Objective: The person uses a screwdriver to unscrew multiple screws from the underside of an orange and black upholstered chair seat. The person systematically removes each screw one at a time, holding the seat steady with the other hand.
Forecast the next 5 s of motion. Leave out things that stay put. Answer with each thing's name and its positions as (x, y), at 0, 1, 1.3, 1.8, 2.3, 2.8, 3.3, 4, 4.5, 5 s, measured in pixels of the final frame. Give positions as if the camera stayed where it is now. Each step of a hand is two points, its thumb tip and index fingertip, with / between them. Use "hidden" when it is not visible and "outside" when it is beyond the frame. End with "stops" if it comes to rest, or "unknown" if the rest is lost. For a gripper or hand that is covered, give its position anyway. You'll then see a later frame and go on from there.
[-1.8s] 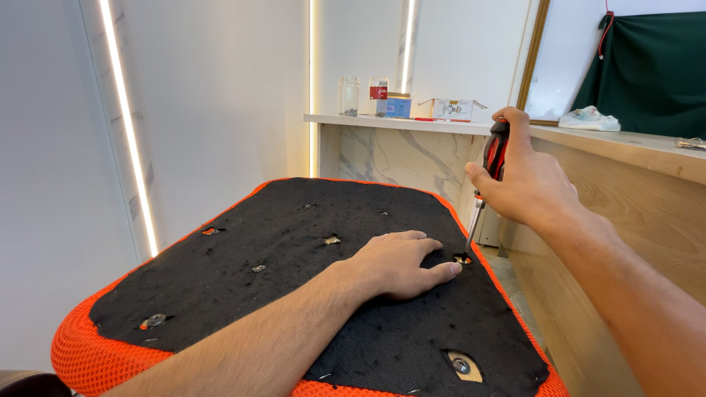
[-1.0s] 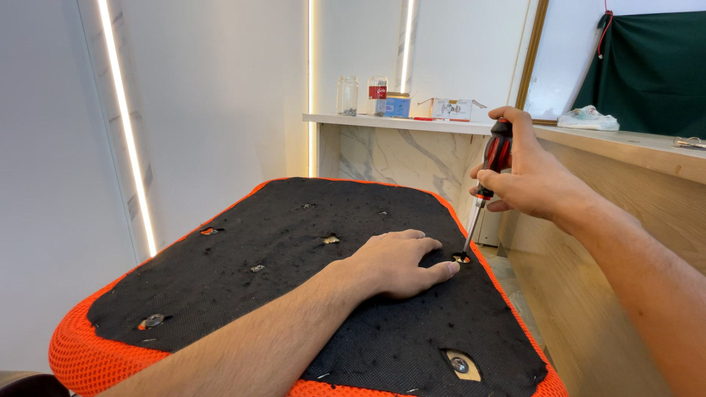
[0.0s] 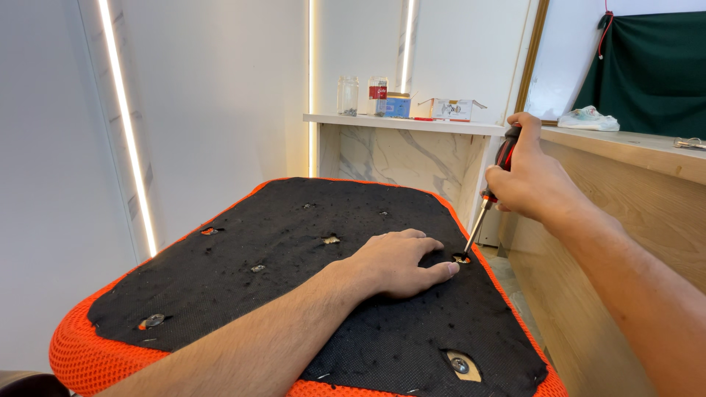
red and black screwdriver: (494, 182) (480, 151) (421, 135) (331, 197) (297, 180) (274, 167) (272, 173) (252, 172) (232, 163) (227, 158)
left hand: (453, 270)/(435, 248) (478, 287)/(461, 275) (459, 295)/(440, 264) (240, 246)/(227, 232) (238, 249)/(229, 238) (234, 238)/(241, 243) (225, 246)/(228, 245) (223, 246)/(230, 244) (233, 248)/(228, 247) (242, 236)/(236, 235)
right hand: (490, 174)/(517, 122) (468, 149)/(500, 72) (417, 130)/(472, 70) (334, 188)/(377, 147) (294, 171)/(337, 117) (270, 160)/(308, 96) (265, 167)/(306, 107) (236, 161)/(262, 91) (222, 166)/(224, 96) (209, 109)/(218, 96)

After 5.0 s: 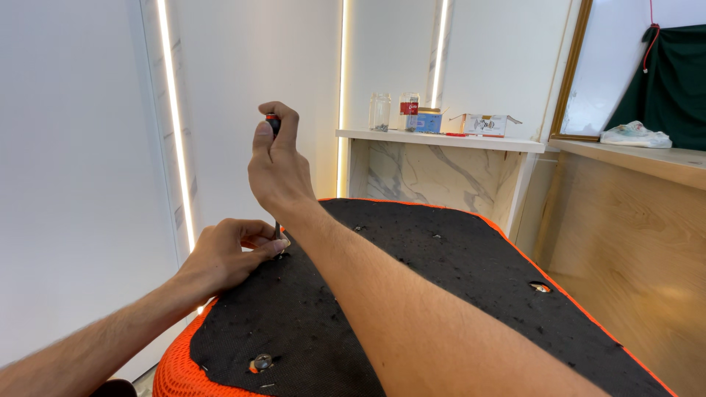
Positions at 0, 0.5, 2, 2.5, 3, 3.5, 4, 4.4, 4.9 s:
red and black screwdriver: (274, 172) (282, 173) (323, 187) (295, 173) (294, 174) (295, 174) (296, 175) (287, 179) (291, 178)
left hand: (284, 246)/(277, 245) (287, 247)/(281, 245) (283, 256)/(275, 255) (285, 253)/(271, 257) (283, 252)/(269, 256) (281, 251)/(268, 256) (276, 254)/(267, 258) (266, 254)/(268, 254) (265, 254)/(268, 255)
right hand: (261, 126)/(267, 115) (278, 134)/(279, 161) (325, 172)/(307, 181) (282, 162)/(302, 108) (293, 162)/(307, 122) (291, 137)/(308, 111) (291, 145)/(303, 112) (284, 153)/(281, 106) (294, 143)/(296, 125)

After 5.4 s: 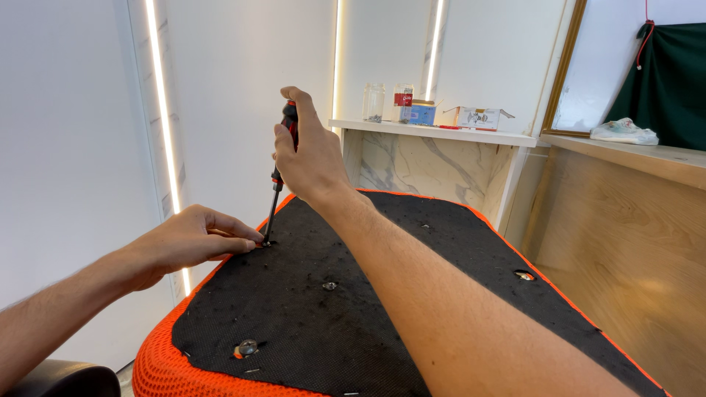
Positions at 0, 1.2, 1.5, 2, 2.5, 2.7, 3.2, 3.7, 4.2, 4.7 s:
red and black screwdriver: (280, 165) (275, 168) (278, 167) (271, 166) (275, 167) (274, 165) (269, 167) (276, 167) (272, 166) (261, 164)
left hand: (253, 243)/(257, 243) (282, 259)/(261, 233) (284, 260)/(263, 232) (289, 264)/(270, 236) (287, 261)/(267, 234) stops
right hand: (278, 126)/(283, 93) (275, 122)/(276, 108) (278, 116)/(278, 94) (269, 118)/(261, 97) (261, 119)/(274, 100) (273, 131)/(273, 98) (255, 120)/(263, 100) (271, 128)/(283, 97) (262, 135)/(274, 83) (255, 156)/(259, 99)

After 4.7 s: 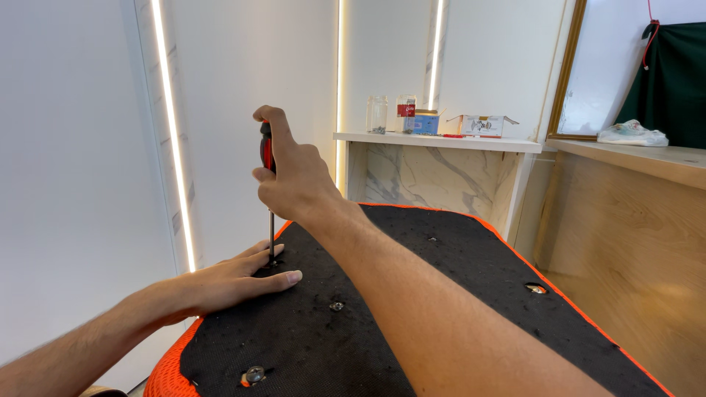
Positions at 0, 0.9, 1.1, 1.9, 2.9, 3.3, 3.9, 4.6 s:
red and black screwdriver: (269, 183) (271, 184) (270, 184) (271, 183) (265, 183) (268, 181) (285, 184) (274, 184)
right hand: (262, 176)/(266, 120) (261, 164)/(271, 111) (258, 171)/(267, 113) (257, 172)/(273, 117) (261, 174)/(262, 112) (259, 179)/(263, 115) (280, 170)/(299, 119) (262, 169)/(280, 122)

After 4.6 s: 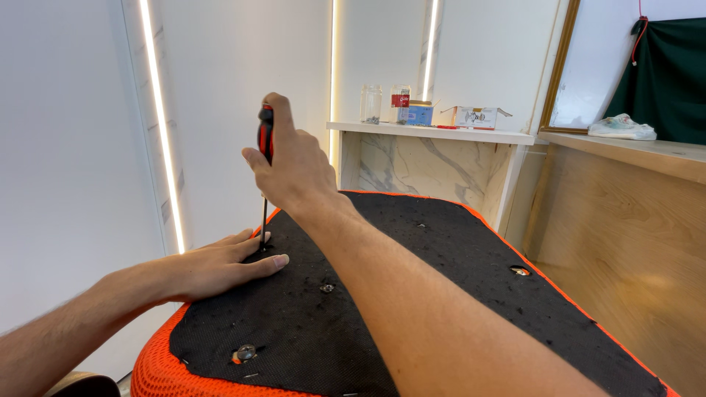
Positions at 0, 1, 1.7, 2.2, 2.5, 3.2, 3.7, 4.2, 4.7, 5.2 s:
red and black screwdriver: (266, 170) (250, 170) (326, 150) (382, 190) (399, 208) (407, 218) (399, 212) (347, 187) (338, 189) (340, 188)
left hand: (281, 259)/(262, 236) (281, 262)/(259, 238) (285, 262)/(270, 240) (330, 294)/(334, 281) (323, 290)/(327, 281) (306, 281)/(330, 280) (321, 292)/(329, 279) (325, 288)/(324, 274) (324, 286)/(324, 278) (311, 286)/(339, 260)
right hand: (254, 154)/(272, 107) (244, 163)/(237, 104) (318, 139)/(355, 97) (400, 167)/(435, 142) (405, 192)/(452, 150) (413, 196)/(464, 151) (401, 195)/(448, 142) (333, 169)/(348, 92) (320, 187)/(329, 100) (321, 178)/(351, 98)

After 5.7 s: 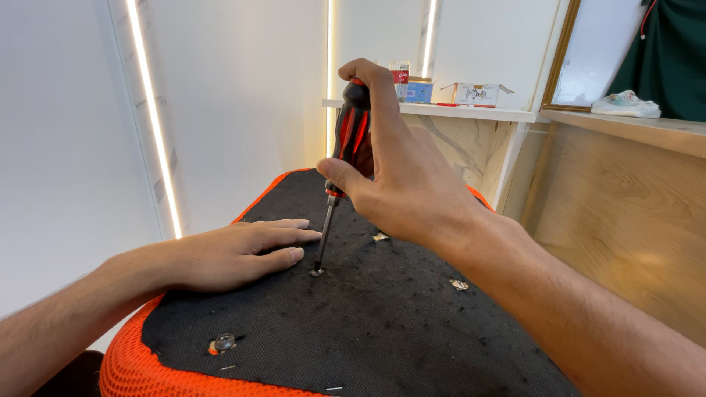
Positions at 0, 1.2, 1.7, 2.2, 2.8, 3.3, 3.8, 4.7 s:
red and black screwdriver: (341, 169) (336, 167) (333, 168) (335, 168) (339, 167) (323, 167) (334, 167) (331, 167)
right hand: (321, 165)/(346, 69) (325, 161)/(350, 61) (317, 173)/(347, 84) (312, 165)/(326, 60) (325, 159)/(353, 68) (295, 163)/(318, 66) (321, 162)/(340, 59) (313, 167)/(343, 82)

